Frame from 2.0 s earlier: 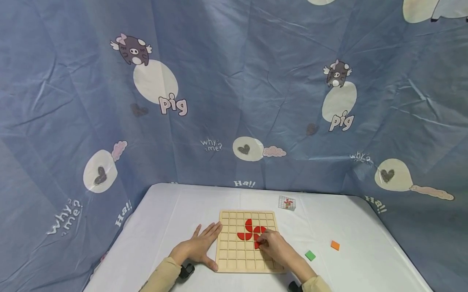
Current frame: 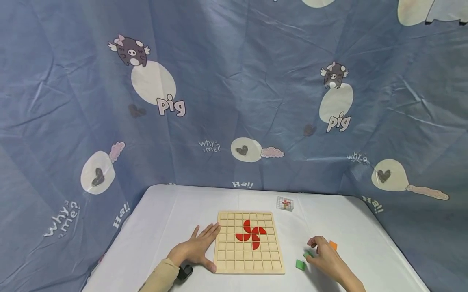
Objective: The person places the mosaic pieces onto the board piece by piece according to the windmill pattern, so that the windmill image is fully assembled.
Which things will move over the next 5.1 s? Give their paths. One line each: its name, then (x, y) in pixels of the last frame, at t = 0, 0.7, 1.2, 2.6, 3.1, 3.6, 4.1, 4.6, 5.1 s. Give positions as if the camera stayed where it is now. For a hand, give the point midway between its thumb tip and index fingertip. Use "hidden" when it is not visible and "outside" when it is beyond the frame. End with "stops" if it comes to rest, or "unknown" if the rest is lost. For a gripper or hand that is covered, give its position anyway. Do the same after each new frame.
green square tile: (308, 255) (307, 254) (308, 253) (252, 241) (246, 245) stops
right hand: (302, 251) (304, 257) (304, 255) (248, 242) (241, 245) (243, 247) (242, 246) (242, 245) (259, 238)

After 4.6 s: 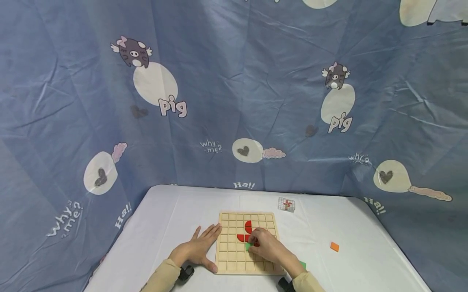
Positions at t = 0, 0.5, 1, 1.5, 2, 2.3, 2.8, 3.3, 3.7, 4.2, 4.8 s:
orange square tile: (334, 247) (334, 247) (334, 247) (335, 246) (335, 246) (335, 247) (333, 247) (321, 244) (300, 243) (273, 243) (253, 253)
right hand: (243, 246) (261, 239) (294, 240) (321, 242) (328, 247) (329, 248) (330, 249) (315, 246) (294, 243) (267, 244) (249, 254)

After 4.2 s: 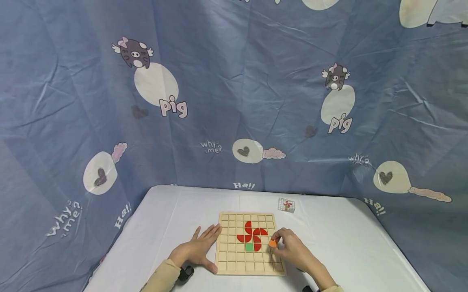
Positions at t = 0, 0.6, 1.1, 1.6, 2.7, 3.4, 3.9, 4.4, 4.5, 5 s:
orange square tile: (273, 243) (253, 254) (250, 256) stops
right hand: (267, 245) (249, 255) (245, 258) (244, 257) (254, 252) (285, 252) (293, 262) (294, 266) (294, 266) (291, 262)

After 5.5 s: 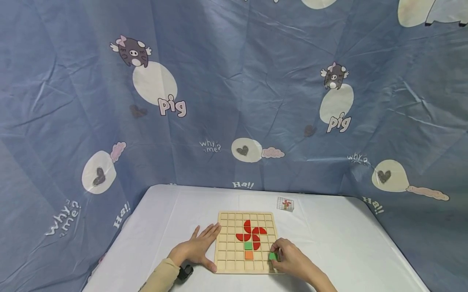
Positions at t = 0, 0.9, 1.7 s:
green square tile: (272, 256) (248, 263) (248, 264)
right hand: (266, 257) (242, 264) (242, 266)

